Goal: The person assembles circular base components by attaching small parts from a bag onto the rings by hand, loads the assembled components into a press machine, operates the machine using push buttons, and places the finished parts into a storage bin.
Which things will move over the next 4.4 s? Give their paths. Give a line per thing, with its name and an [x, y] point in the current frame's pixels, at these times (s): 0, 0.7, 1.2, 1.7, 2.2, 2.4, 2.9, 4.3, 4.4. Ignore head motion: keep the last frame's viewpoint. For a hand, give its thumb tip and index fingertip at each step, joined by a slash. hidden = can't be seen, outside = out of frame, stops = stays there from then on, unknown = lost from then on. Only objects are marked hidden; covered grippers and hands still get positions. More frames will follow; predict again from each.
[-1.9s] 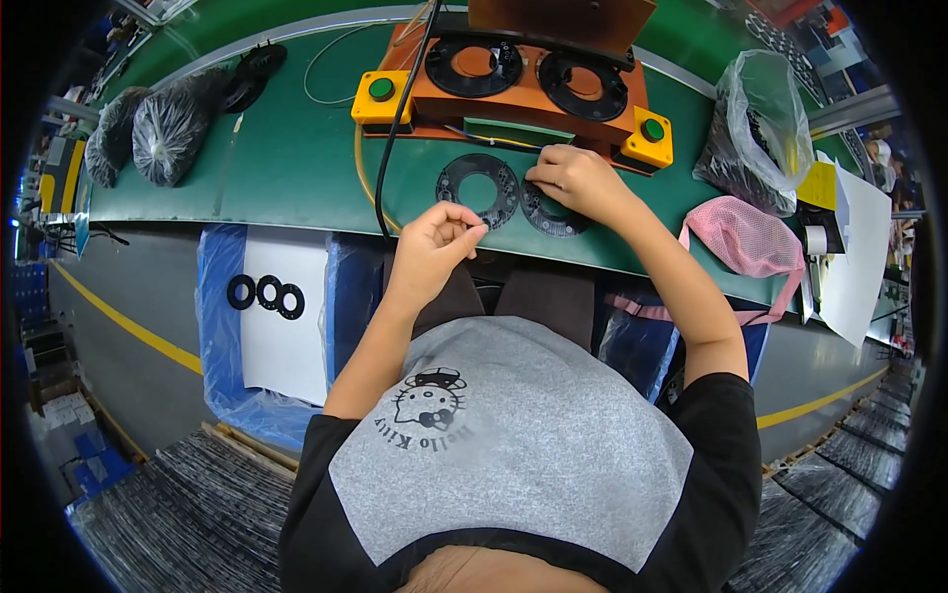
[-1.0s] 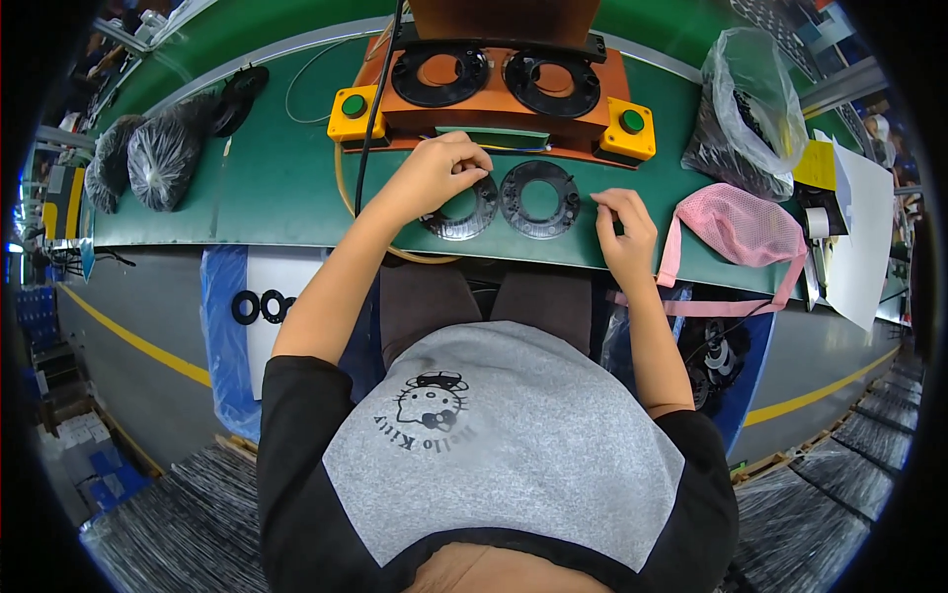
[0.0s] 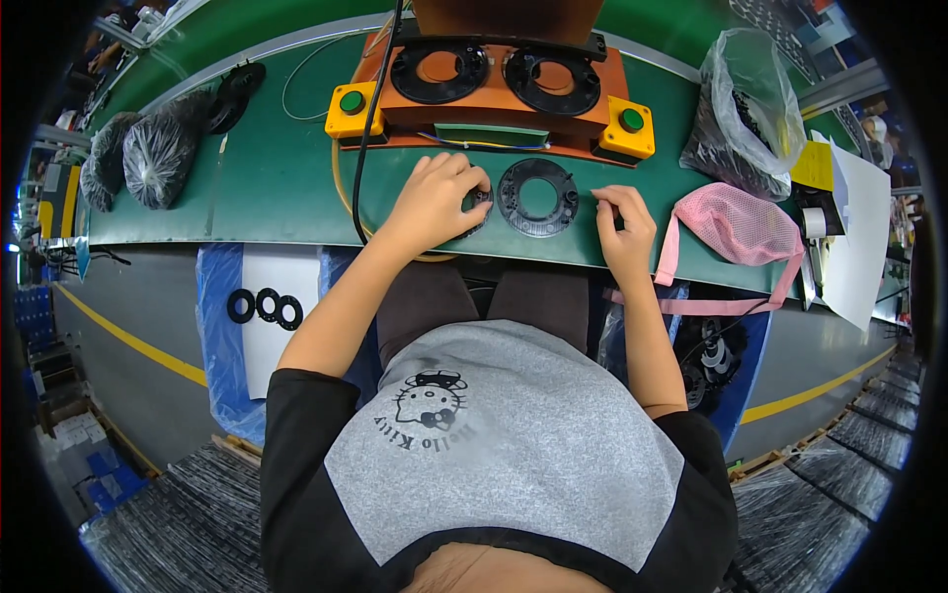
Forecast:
black plastic ring base: [456, 205] [451, 200] [451, 200] [452, 195] [448, 201] [453, 203] [427, 109] [454, 69] [445, 68]
black plastic ring base: [538, 197] [538, 197] [538, 197] [538, 197] [538, 197] [542, 195] [549, 197] [547, 74] [551, 80]
black plastic ring base: [438, 70] [438, 70] [439, 123] [788, 285] hidden hidden hidden hidden hidden
black plastic ring base: [551, 80] [551, 80] [590, 134] [790, 286] hidden hidden hidden hidden hidden
left hand: [483, 206]/[479, 190] [446, 128]/[432, 83] [401, 130]/[428, 139] [437, 202]/[420, 177] [434, 226]/[421, 217] [433, 220]/[422, 217] [404, 139]/[390, 136] [427, 83]/[417, 70] [398, 82]/[392, 61]
right hand: [604, 201]/[599, 192] [576, 159]/[599, 111] [628, 138]/[596, 139] [805, 279]/[811, 272] [633, 243]/[646, 225] [562, 220]/[570, 207] [578, 225]/[589, 224] [596, 93]/[607, 93] [624, 105]/[630, 96]

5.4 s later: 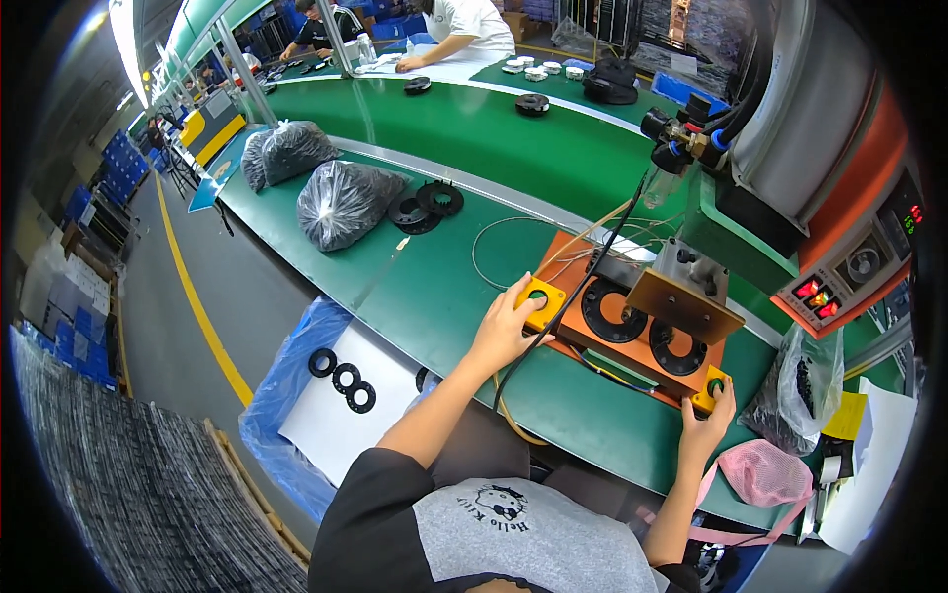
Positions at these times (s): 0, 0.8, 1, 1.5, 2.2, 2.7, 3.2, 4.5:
black plastic ring base: [413, 213] [413, 213] [413, 213] [413, 213] [420, 213] [457, 277] [640, 435] [571, 403]
black plastic ring base: [413, 216] [413, 216] [413, 216] [413, 216] [420, 216] [460, 281] [650, 434] [639, 430]
left hand: [549, 338]/[541, 301] [427, 325]/[419, 305] [328, 385]/[317, 380] [374, 337]/[360, 334] [438, 215]/[439, 201] [463, 295]/[457, 284] [595, 437]/[619, 411] [560, 422]/[561, 380]
right hand: [691, 402]/[717, 388] [705, 407]/[738, 396] [692, 433]/[714, 426] [664, 442]/[670, 434] [652, 444]/[656, 440] [648, 446]/[651, 443] [648, 445]/[643, 437] [651, 445]/[667, 426]

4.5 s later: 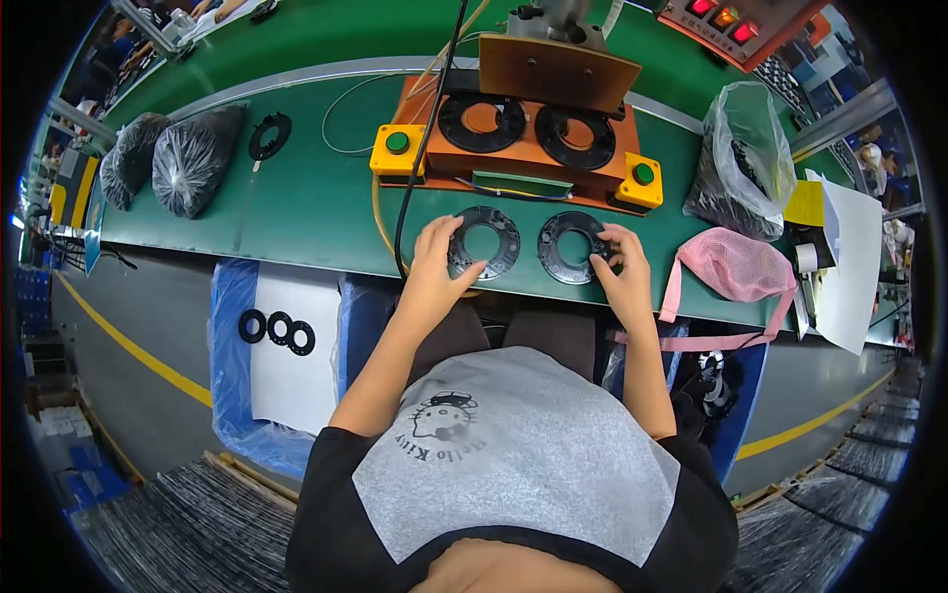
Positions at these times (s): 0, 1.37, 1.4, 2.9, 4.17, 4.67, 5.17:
black plastic ring base: [481, 122] [481, 122] [481, 122] [620, 266] hidden hidden hidden
black plastic ring base: [575, 135] [575, 135] [575, 135] [651, 313] hidden hidden hidden
black plastic ring base: [573, 248] [597, 267] [594, 267] hidden [569, 264] stops
left hand: [480, 268]/[460, 221] [526, 248]/[518, 225] [529, 249]/[522, 226] [596, 233]/[579, 252] outside unknown
right hand: [595, 261]/[604, 235] [578, 262]/[584, 260] [571, 259]/[577, 257] [658, 301]/[640, 276] unknown

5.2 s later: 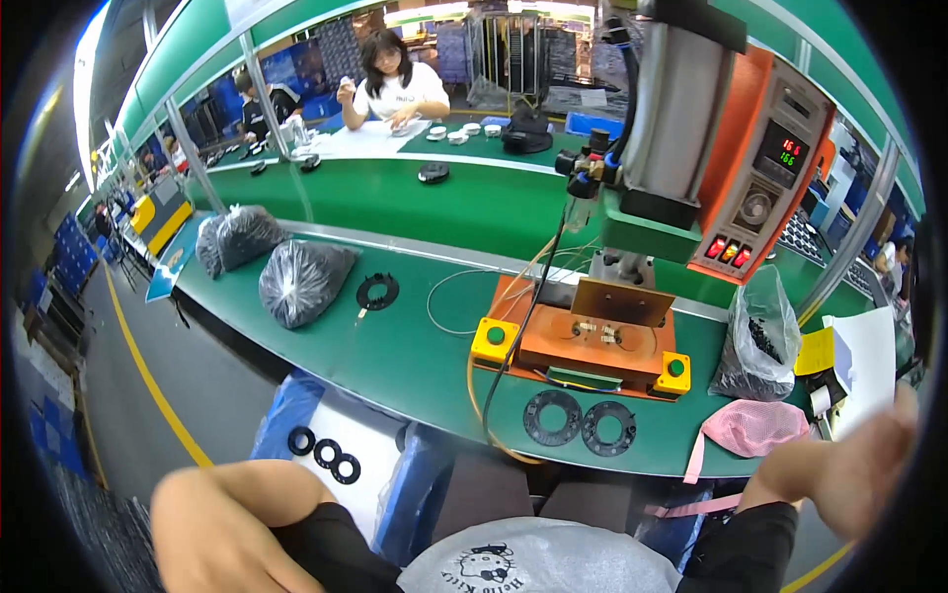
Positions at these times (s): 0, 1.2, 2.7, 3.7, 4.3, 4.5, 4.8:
left hand: outside [200, 479]/[184, 349] [545, 435]/[540, 415] [530, 424]/[531, 415] [538, 429]/[536, 421] stops
right hand: [846, 424]/[848, 411] [814, 460]/[810, 461] [625, 459]/[639, 451] [625, 441]/[634, 445] [778, 339]/[780, 337] [769, 335]/[769, 335] [769, 333]/[769, 333]

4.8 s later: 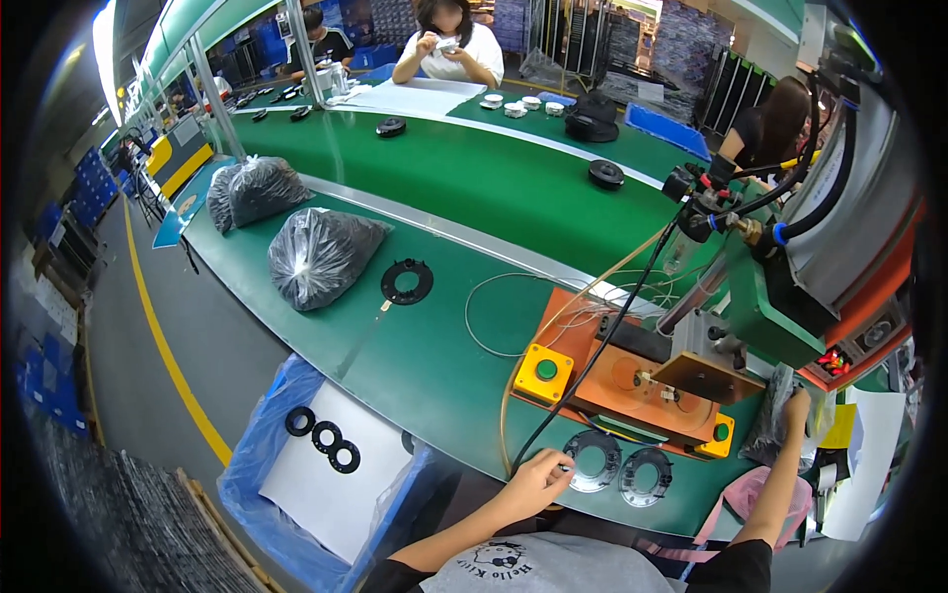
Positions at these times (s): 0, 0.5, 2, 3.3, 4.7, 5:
left hand: [572, 476]/[571, 466] [574, 477]/[572, 467] [580, 493]/[585, 463] [548, 475]/[550, 484] [556, 488]/[551, 483] [578, 498]/[576, 492]
right hand: [797, 391]/[797, 390] [798, 389]/[800, 383] [648, 482]/[650, 471] [638, 468]/[636, 457] [637, 469]/[636, 461] [628, 478]/[629, 473]

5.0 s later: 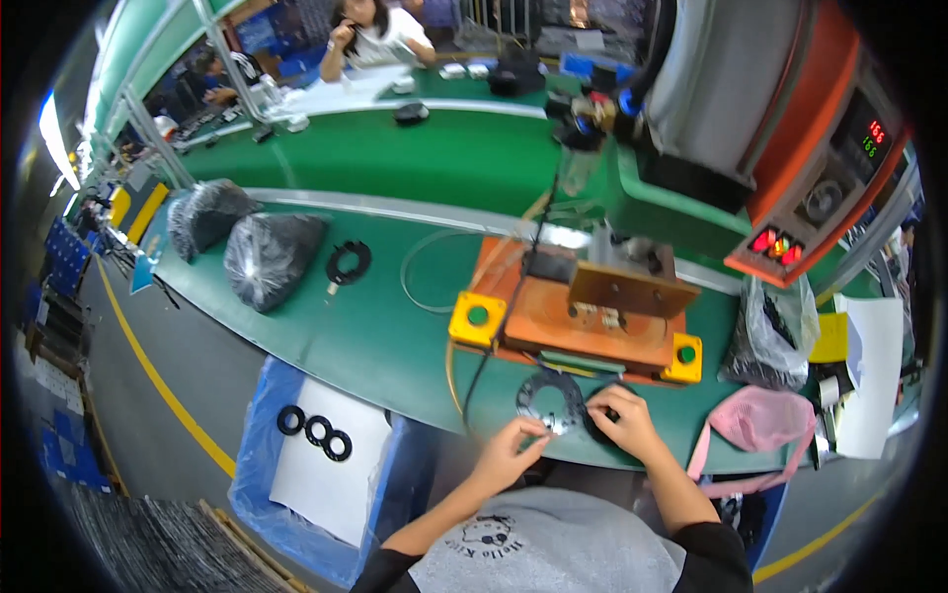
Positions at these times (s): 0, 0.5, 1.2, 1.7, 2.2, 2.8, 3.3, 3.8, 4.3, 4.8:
black plastic ring base: [550, 402] [550, 402] [538, 391] [539, 390] [539, 389] [541, 390] [532, 390] stops
left hand: [542, 438]/[539, 432] [539, 435]/[536, 426] [554, 423]/[548, 418] [553, 423]/[544, 418] [556, 421]/[542, 413] [559, 417]/[542, 415] [560, 416]/[541, 414] [561, 420]/[550, 414] stops
right hand: [593, 411]/[592, 405] [602, 393]/[599, 385] [601, 407]/[590, 398] [602, 406]/[592, 397] [605, 404]/[593, 394] [595, 422]/[590, 410] [591, 419]/[590, 410] [572, 410]/[575, 400] [569, 406]/[575, 400] [563, 404]/[567, 395]

